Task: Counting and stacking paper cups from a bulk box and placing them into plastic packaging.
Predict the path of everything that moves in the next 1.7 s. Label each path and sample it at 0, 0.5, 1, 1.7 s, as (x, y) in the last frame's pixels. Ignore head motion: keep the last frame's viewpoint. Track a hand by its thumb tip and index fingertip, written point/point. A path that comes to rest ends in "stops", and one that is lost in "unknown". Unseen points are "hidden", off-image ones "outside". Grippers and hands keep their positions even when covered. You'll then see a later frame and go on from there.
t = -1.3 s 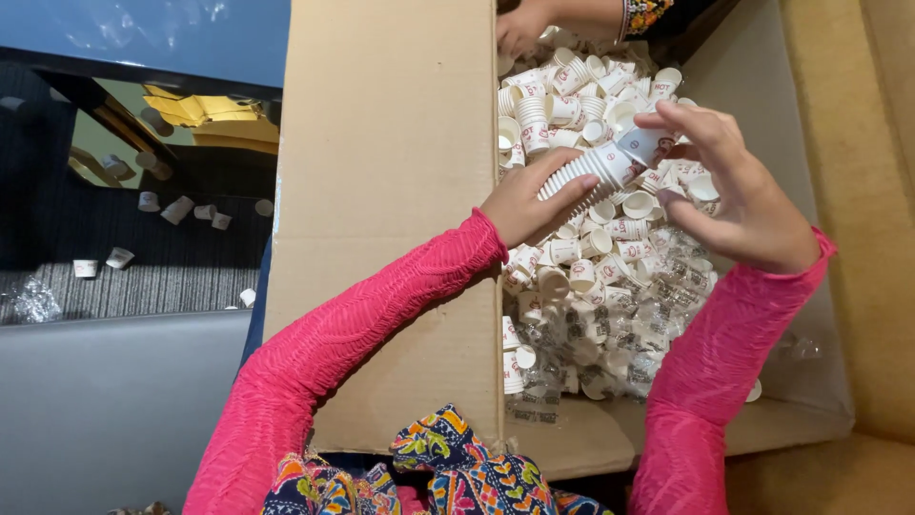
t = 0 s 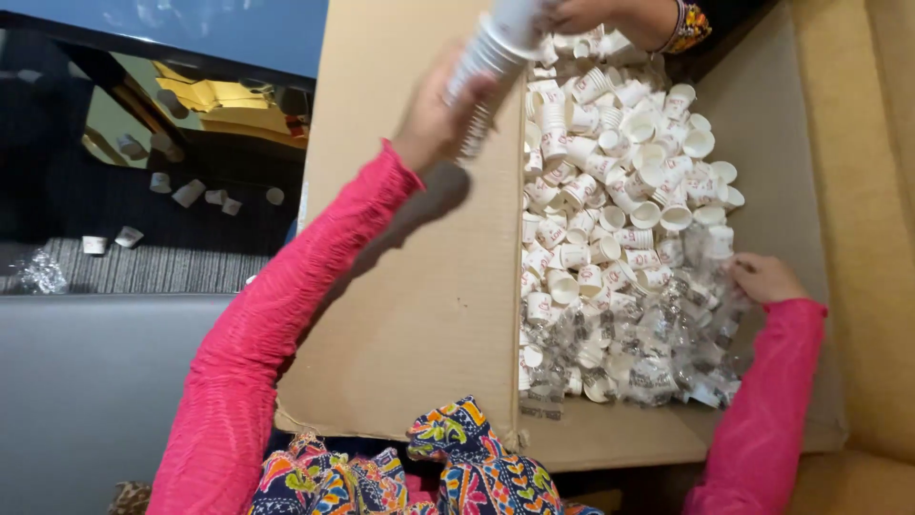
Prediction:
stack of white paper cups: (490, 72) outside outside outside
clear plastic packaging sleeve: (705, 279) (716, 303) (557, 89) (435, 251)
left hand: (482, 85)/(487, 55) outside (335, 135)/(354, 133) (364, 185)/(373, 184)
right hand: (730, 270)/(723, 270) (758, 303)/(749, 297) (565, 168)/(545, 146) (418, 203)/(395, 181)

